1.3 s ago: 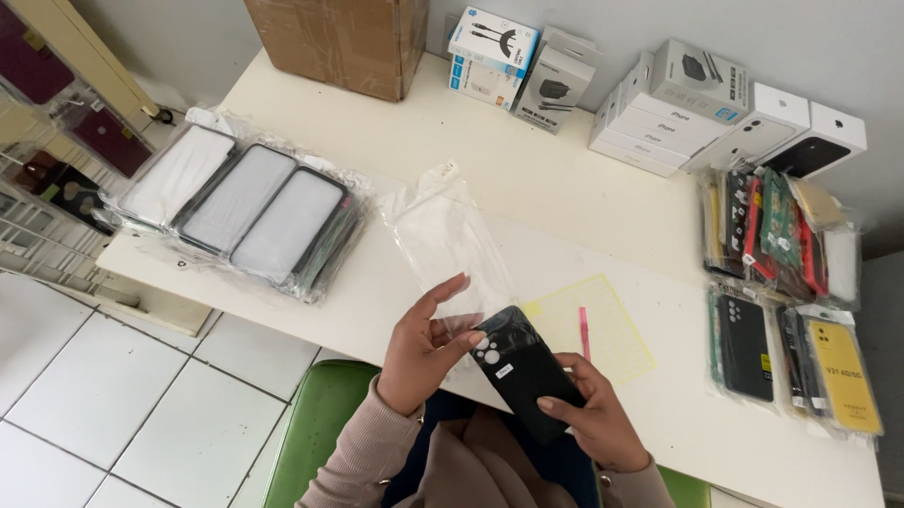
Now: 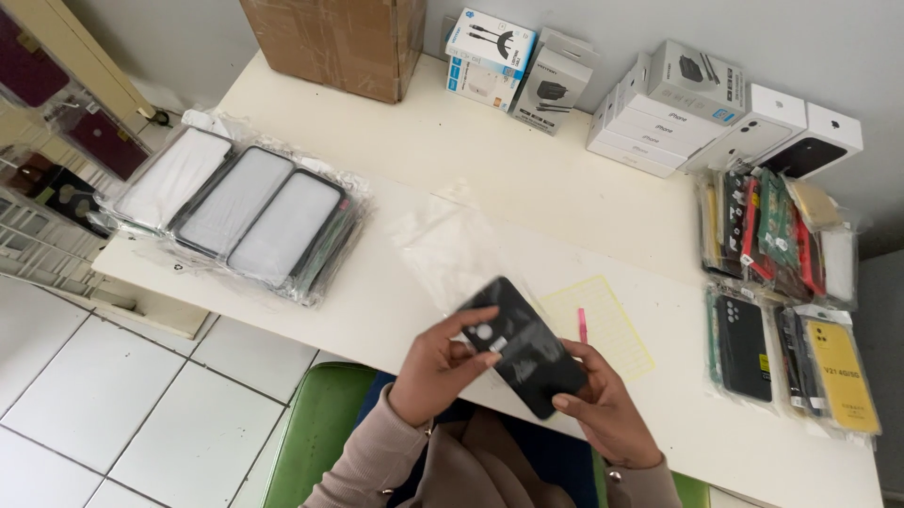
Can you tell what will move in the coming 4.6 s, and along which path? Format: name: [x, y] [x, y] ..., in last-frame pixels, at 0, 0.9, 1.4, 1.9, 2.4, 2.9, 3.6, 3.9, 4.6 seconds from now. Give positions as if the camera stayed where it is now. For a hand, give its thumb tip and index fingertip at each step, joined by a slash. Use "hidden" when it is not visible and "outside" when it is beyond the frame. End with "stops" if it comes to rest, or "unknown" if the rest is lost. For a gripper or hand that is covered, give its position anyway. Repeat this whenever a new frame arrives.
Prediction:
black phone case: [521, 347] [500, 339] [494, 312] [479, 315] [471, 310] [469, 305] [469, 305] [475, 301] [492, 313]
clear plastic sleeve: [473, 289] [473, 304] [487, 305] [477, 311] [469, 306] [469, 303] [469, 300] [476, 296] [491, 309]
left hand: [496, 357]/[501, 317] [462, 326]/[446, 281] [496, 353]/[494, 315] [472, 345]/[458, 314] [465, 366]/[451, 306] [475, 385]/[460, 341] [455, 342]/[451, 335] [443, 330]/[440, 317] [481, 348]/[468, 332]
right hand: [554, 394]/[552, 341] [542, 403]/[564, 388] [532, 378]/[556, 356] [495, 373]/[485, 362] [496, 360]/[488, 357] [467, 383]/[471, 360] [476, 346]/[488, 351] [489, 344]/[465, 335] [503, 365]/[500, 361]

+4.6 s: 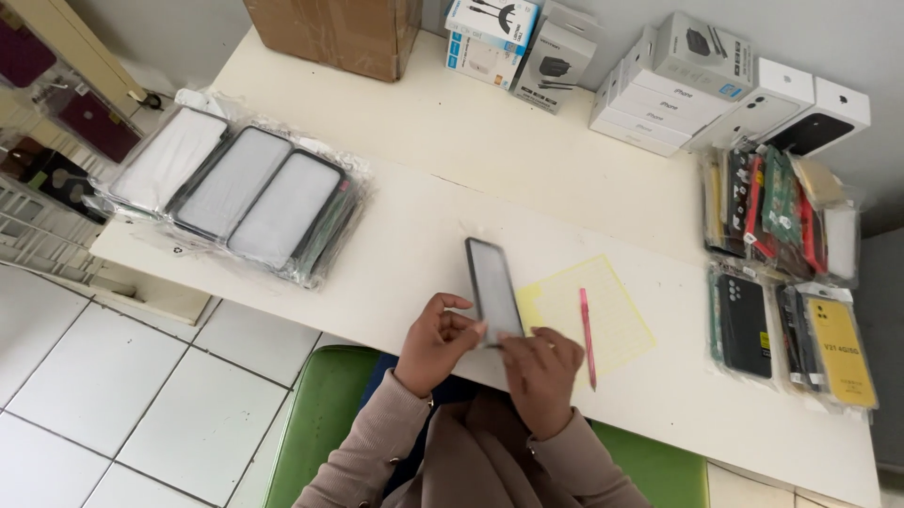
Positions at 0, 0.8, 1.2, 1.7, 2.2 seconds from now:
black phone case: [494, 292] [547, 310] [558, 310] [572, 345] [519, 313]
clear plastic sleeve: [493, 288] [541, 304] [558, 305] [579, 340] [527, 309]
left hand: [484, 327]/[471, 312] [520, 340]/[452, 273] [572, 409]/[553, 311] [530, 385]/[545, 329] [464, 340]/[436, 276]
right hand: [506, 343]/[502, 339] [599, 342]/[614, 326] [550, 385]/[576, 356] [624, 342]/[668, 310] [582, 321]/[617, 308]

